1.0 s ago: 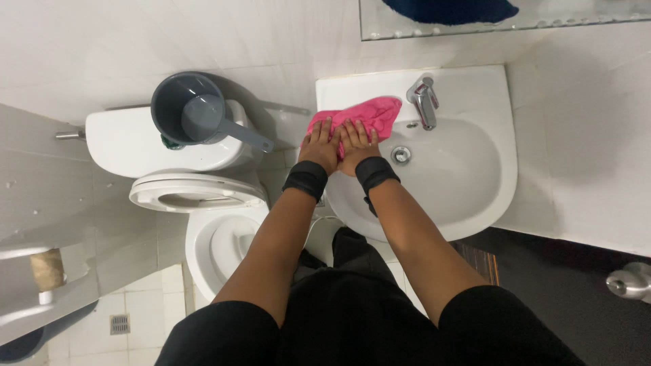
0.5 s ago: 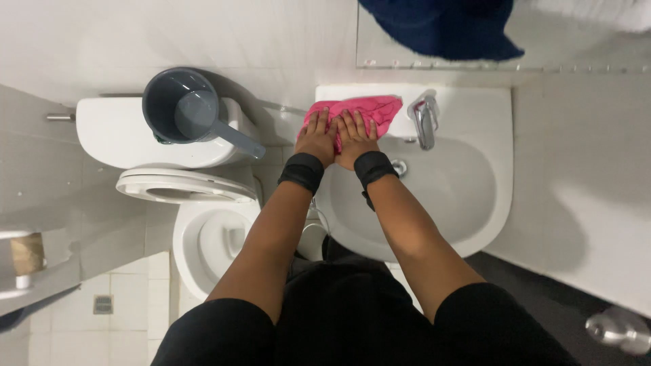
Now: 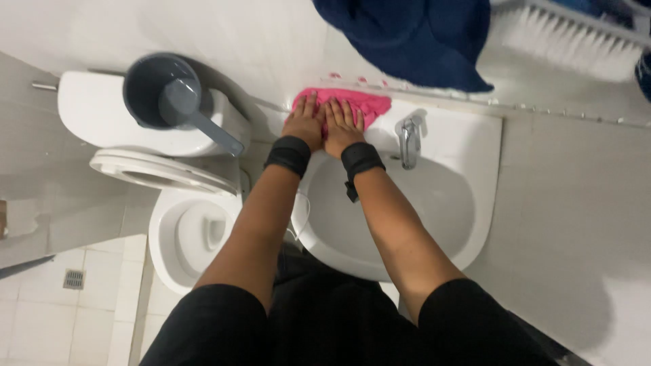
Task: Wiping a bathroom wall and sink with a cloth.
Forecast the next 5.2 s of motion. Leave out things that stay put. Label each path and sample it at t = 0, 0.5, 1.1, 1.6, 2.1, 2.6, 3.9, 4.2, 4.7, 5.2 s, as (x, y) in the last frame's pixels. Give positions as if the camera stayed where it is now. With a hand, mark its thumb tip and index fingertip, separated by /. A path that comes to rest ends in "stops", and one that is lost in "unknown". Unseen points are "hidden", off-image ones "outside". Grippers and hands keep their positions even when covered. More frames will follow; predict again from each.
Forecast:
pink cloth: (342, 108) (359, 117) (364, 111) (336, 136) (320, 173) (347, 210) (368, 215) (381, 216) (446, 247) (360, 232)
left hand: (325, 139)/(325, 102) (345, 141)/(351, 117) (348, 130)/(356, 108) (305, 166)/(313, 139) (302, 200)/(313, 174) (339, 222)/(348, 207) (372, 243)/(370, 217) (373, 216)/(379, 210) (439, 234)/(452, 234) (317, 231)/(327, 223)
right hand: (321, 137)/(328, 102) (344, 151)/(355, 117) (342, 142)/(360, 108) (303, 168)/(317, 137) (300, 202)/(317, 173) (342, 231)/(352, 209) (369, 247)/(380, 213) (377, 237)/(385, 209) (436, 248)/(463, 235) (341, 242)/(357, 216)

